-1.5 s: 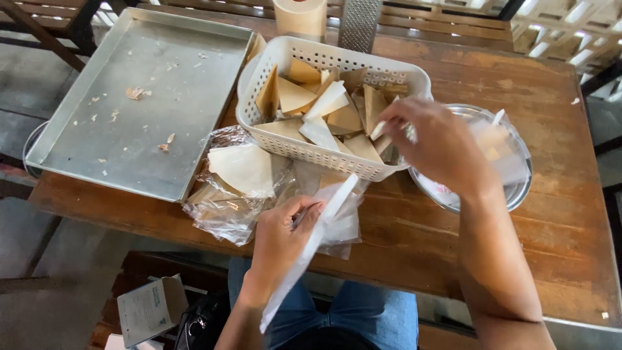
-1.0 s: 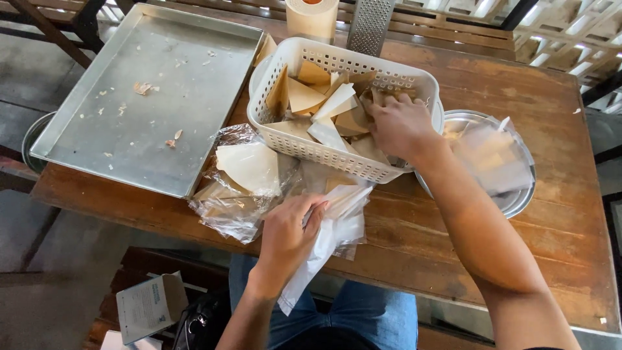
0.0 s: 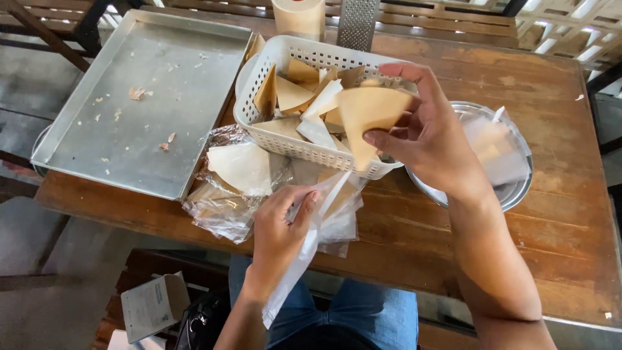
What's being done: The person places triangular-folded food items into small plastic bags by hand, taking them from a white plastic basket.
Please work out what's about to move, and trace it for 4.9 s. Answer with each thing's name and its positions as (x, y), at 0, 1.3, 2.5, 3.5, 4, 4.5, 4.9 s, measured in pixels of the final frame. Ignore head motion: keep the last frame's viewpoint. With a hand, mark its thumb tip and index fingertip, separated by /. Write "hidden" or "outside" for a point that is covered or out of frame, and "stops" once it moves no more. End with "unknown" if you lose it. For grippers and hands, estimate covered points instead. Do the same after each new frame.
small translucent plastic bag: (305, 245) (305, 249) (303, 242) (307, 243) (288, 241) (265, 239) (278, 244)
tan folded triangular piece: (369, 117) (334, 153) (332, 159) (323, 164) (296, 178) (267, 173) (271, 180)
left hand: (316, 199)/(321, 193) (318, 204)/(320, 197) (314, 203)/(314, 181) (327, 213)/(336, 198) (302, 215)/(299, 190) (270, 210)/(275, 182) (294, 218)/(284, 186)
right hand: (365, 139)/(382, 75) (344, 153)/(350, 149) (339, 161)/(348, 159) (335, 162)/(342, 156) (321, 195)/(313, 193) (323, 185)/(316, 185) (323, 177)/(313, 184)

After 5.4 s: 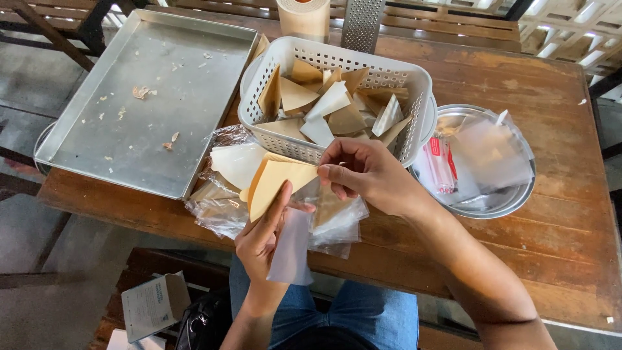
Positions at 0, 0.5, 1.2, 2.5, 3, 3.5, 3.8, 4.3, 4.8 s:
small translucent plastic bag: (291, 247) (312, 246) (323, 242) (333, 244) (328, 252) (324, 267) (314, 255) (339, 218) (342, 225)
tan folded triangular piece: (276, 182) (260, 173) (259, 174) (254, 183) (261, 184) (312, 191) (366, 135) (353, 162) (350, 161)
left hand: (285, 213)/(286, 185) (272, 211)/(265, 182) (264, 208)/(263, 183) (256, 223)/(261, 189) (278, 228)/(266, 190) (310, 217)/(314, 207) (311, 215)/(317, 209) (306, 216)/(314, 202) (317, 218)/(319, 208)
right hand: (324, 172)/(319, 173) (315, 178)/(318, 174) (312, 183)/(319, 182) (323, 178)/(319, 166) (318, 177)/(317, 180) (324, 188)/(313, 171) (390, 129)/(395, 125) (377, 163)/(384, 154) (373, 163)/(380, 156)

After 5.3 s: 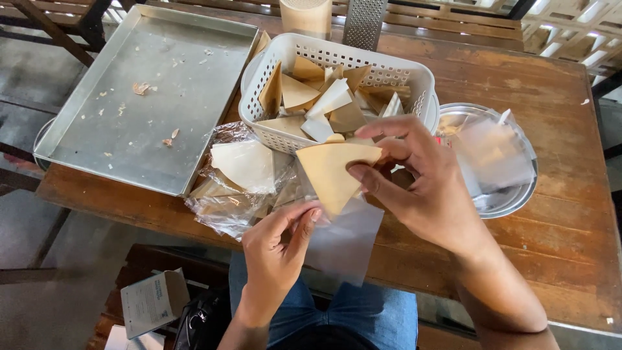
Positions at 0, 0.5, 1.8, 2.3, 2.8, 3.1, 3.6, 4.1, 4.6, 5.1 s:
small translucent plastic bag: (344, 236) (330, 231) (328, 214) (356, 175) (340, 165) (324, 177) (313, 193) (314, 200) (291, 212) (290, 227)
tan folded triangular piece: (334, 171) (317, 203) (325, 231) (339, 202) (321, 195) (312, 204) (303, 219) (300, 230) (283, 236) (282, 238)
left hand: (317, 217)/(317, 204) (300, 208)/(302, 199) (295, 210)/(310, 200) (347, 236)/(344, 211) (331, 222)/(332, 205) (310, 207)/(320, 208) (303, 210)/(312, 208) (301, 215)/(310, 218) (289, 212)/(286, 201) (292, 215)/(286, 200)
right hand: (352, 171)/(360, 137) (333, 186)/(333, 184) (327, 209)/(327, 207) (378, 146)/(382, 129) (346, 183)/(347, 146) (337, 196)/(336, 183) (340, 178)/(360, 183) (367, 147)/(364, 145) (364, 170)/(361, 151) (368, 150)/(354, 145)

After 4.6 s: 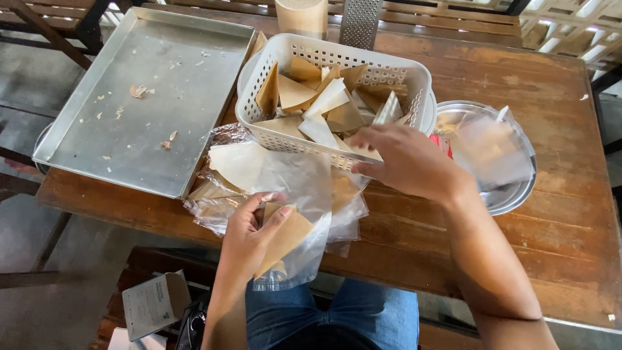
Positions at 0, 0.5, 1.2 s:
small translucent plastic bag: (290, 212) (289, 227) (327, 194)
tan folded triangular piece: (282, 236) (281, 237) (314, 196)
left hand: (288, 211)/(285, 201) (291, 214)/(285, 200) (325, 178)/(306, 167)
right hand: (361, 169)/(358, 150) (366, 149)/(352, 143) (364, 134)/(355, 131)

